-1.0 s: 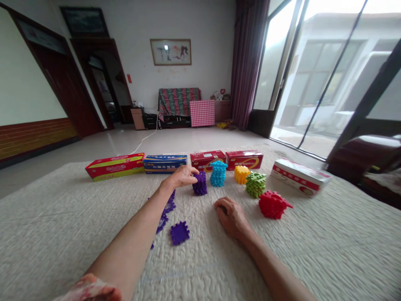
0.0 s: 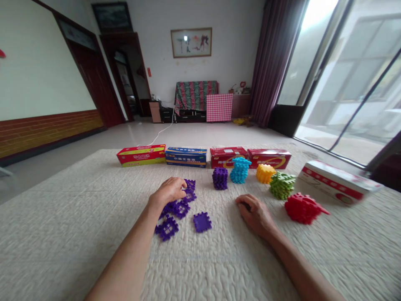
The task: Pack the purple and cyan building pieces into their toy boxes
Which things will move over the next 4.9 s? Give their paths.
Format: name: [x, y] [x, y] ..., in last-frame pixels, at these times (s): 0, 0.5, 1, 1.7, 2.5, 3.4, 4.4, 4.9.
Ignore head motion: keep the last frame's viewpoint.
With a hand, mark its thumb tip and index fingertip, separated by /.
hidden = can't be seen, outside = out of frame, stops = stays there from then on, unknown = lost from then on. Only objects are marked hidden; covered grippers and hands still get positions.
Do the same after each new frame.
solid purple square piece: [202, 222] [202, 222] [202, 222] [206, 218] [209, 214] [214, 211] [220, 167] [221, 170]
purple square frame piece: [189, 196] [191, 195] [198, 195] [194, 190] [194, 190] [194, 190] [194, 190] hidden
left hand: [184, 194]/[188, 190] [189, 200]/[189, 195] [196, 200]/[196, 205] [207, 224]/[215, 217] [203, 220]/[214, 217] [210, 213]/[215, 212] [218, 174]/[224, 166] [201, 188]/[205, 182]

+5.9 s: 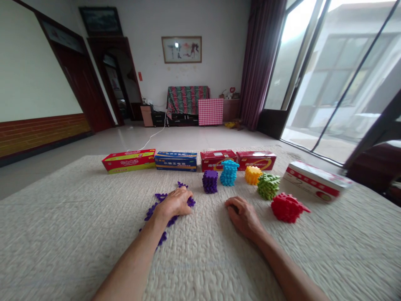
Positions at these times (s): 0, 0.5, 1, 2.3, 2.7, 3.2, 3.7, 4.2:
purple square frame piece: hidden [194, 198] [193, 202] [189, 204] [180, 203] [181, 206] stops
purple square window piece: [189, 201] [196, 206] [204, 210] [200, 206] [208, 202] [213, 204] [211, 193] [213, 193]
left hand: [188, 208]/[191, 202] [207, 211]/[210, 212] [165, 205]/[167, 198] [180, 211]/[185, 196] [178, 205]/[184, 199] [179, 209]/[185, 202] stops
right hand: [231, 208]/[225, 207] [230, 207]/[225, 208] [231, 206]/[226, 206] [198, 213]/[196, 200] [206, 210]/[204, 196] [214, 210]/[210, 196] [214, 200]/[208, 188] [217, 200]/[218, 189]

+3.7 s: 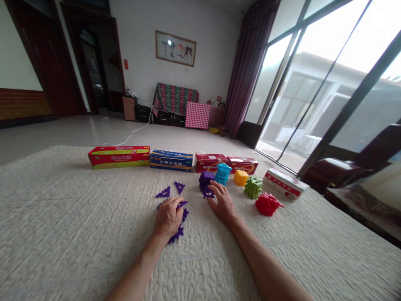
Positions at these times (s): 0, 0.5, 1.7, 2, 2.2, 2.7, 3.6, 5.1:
purple square frame piece: [181, 204] [181, 204] [194, 204] [195, 206] [194, 208] [195, 208] [209, 194] [208, 193]
purple square lattice piece: [183, 214] [183, 214] [183, 214] [183, 214] [183, 214] [183, 214] [183, 214] [182, 206]
left hand: [179, 207]/[185, 201] [179, 207]/[184, 200] [176, 199]/[178, 194] [176, 199]/[179, 194] [176, 199]/[179, 195] [176, 199]/[179, 195] [164, 194]/[168, 190] [174, 200]/[177, 197]
right hand: [211, 199]/[207, 187] [213, 199]/[214, 189] [201, 201]/[195, 199] [197, 210]/[193, 199] [195, 217]/[192, 199] [198, 216]/[192, 202] [211, 200]/[206, 187] [194, 214]/[186, 201]

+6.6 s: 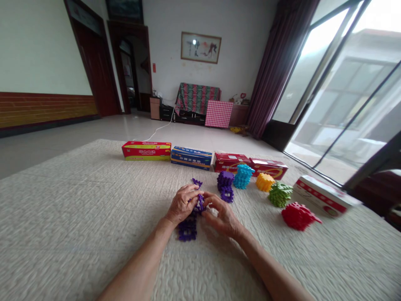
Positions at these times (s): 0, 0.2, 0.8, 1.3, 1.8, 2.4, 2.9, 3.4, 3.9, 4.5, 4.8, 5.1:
purple square lattice piece: [199, 202] [199, 203] [219, 197] [228, 195] [226, 197] [228, 194] stops
purple square window piece: hidden hidden [189, 211] [189, 211] [189, 211] [189, 211] [189, 211] [188, 212] [187, 208] [188, 201] [195, 202] [202, 204]
purple triangle piece: [194, 198] [194, 198] [194, 198] [194, 198] [194, 198] [195, 196] [189, 195] [189, 194] [190, 190] stops
purple triangle piece: hidden hidden [200, 212] [200, 212] [200, 212] [200, 211] [200, 205] [200, 203] [201, 202] [202, 200] [201, 206] [201, 206]
left hand: [198, 196]/[204, 193] [199, 196]/[205, 194] [190, 192]/[194, 190] [186, 190]/[191, 189] [181, 188]/[185, 186] [189, 199]/[196, 195] [182, 199]/[186, 194] [183, 203]/[188, 197] [190, 208]/[190, 196] [194, 200]/[191, 186] [199, 203]/[196, 187] [201, 207]/[202, 192]
right hand: [206, 213]/[204, 208] [205, 214]/[203, 205] [216, 203]/[220, 193] [224, 197]/[231, 193] [221, 201]/[221, 194] [204, 216]/[202, 212] [208, 210]/[206, 209] [207, 209]/[207, 210] [207, 209]/[207, 210] [209, 210]/[207, 211] [211, 202]/[208, 199] [211, 201]/[207, 199]

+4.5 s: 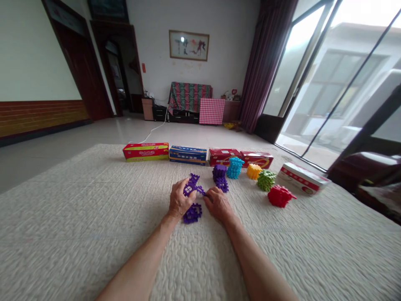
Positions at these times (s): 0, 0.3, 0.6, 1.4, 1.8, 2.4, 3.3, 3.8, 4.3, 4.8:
purple square window piece: [189, 189] [194, 189] [199, 191] [206, 189] [223, 185] stops
purple square frame piece: [192, 212] [192, 212] [192, 212] [192, 212] [192, 212] [192, 212] [190, 212] [194, 193] [199, 194] [198, 193]
purple square window piece: [192, 215] [192, 215] [192, 215] [192, 215] [192, 215] [192, 215] [190, 214] [194, 205] [199, 197] [197, 197]
left hand: [193, 190]/[190, 179] [198, 192]/[194, 179] [200, 195]/[200, 183] [200, 195]/[201, 190] [190, 189]/[193, 186] [188, 189]/[191, 186] [179, 184]/[180, 181] [190, 191]/[196, 187] [196, 193]/[198, 191] [196, 193]/[197, 189]
right hand: [206, 197]/[205, 199] [208, 190]/[205, 188] [207, 189]/[204, 189] [200, 192]/[204, 183] [219, 188]/[224, 179] [221, 187]/[226, 179] [192, 220]/[184, 209] [197, 197]/[193, 193] [202, 190]/[196, 194] [202, 191]/[201, 186]

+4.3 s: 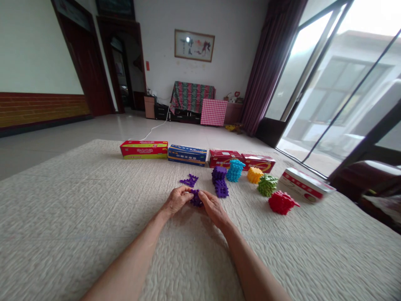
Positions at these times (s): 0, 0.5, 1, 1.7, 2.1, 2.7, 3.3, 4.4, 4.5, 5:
purple square frame piece: [196, 196] [196, 196] [194, 193] [195, 196] [192, 196] [221, 187] [220, 188] hidden hidden hidden
purple square window piece: [196, 200] [194, 199] [192, 197] [191, 199] [190, 200] [190, 199] [191, 197] [212, 193] [217, 191] [221, 189]
left hand: [193, 195]/[195, 193] [193, 195]/[195, 191] [190, 192]/[191, 189] [191, 195]/[193, 192] [189, 195]/[192, 193] [189, 195]/[191, 191] [191, 194]/[192, 190] [195, 194]/[195, 193] [190, 190]/[190, 190] [181, 184]/[180, 184]
right hand: [199, 193]/[193, 196] [200, 194]/[199, 188] [196, 205]/[194, 188] [197, 202]/[193, 194] [196, 201]/[192, 197] [222, 195]/[219, 180] [223, 199]/[218, 182] [211, 199]/[211, 184] [217, 198]/[216, 182] [224, 200]/[220, 183]

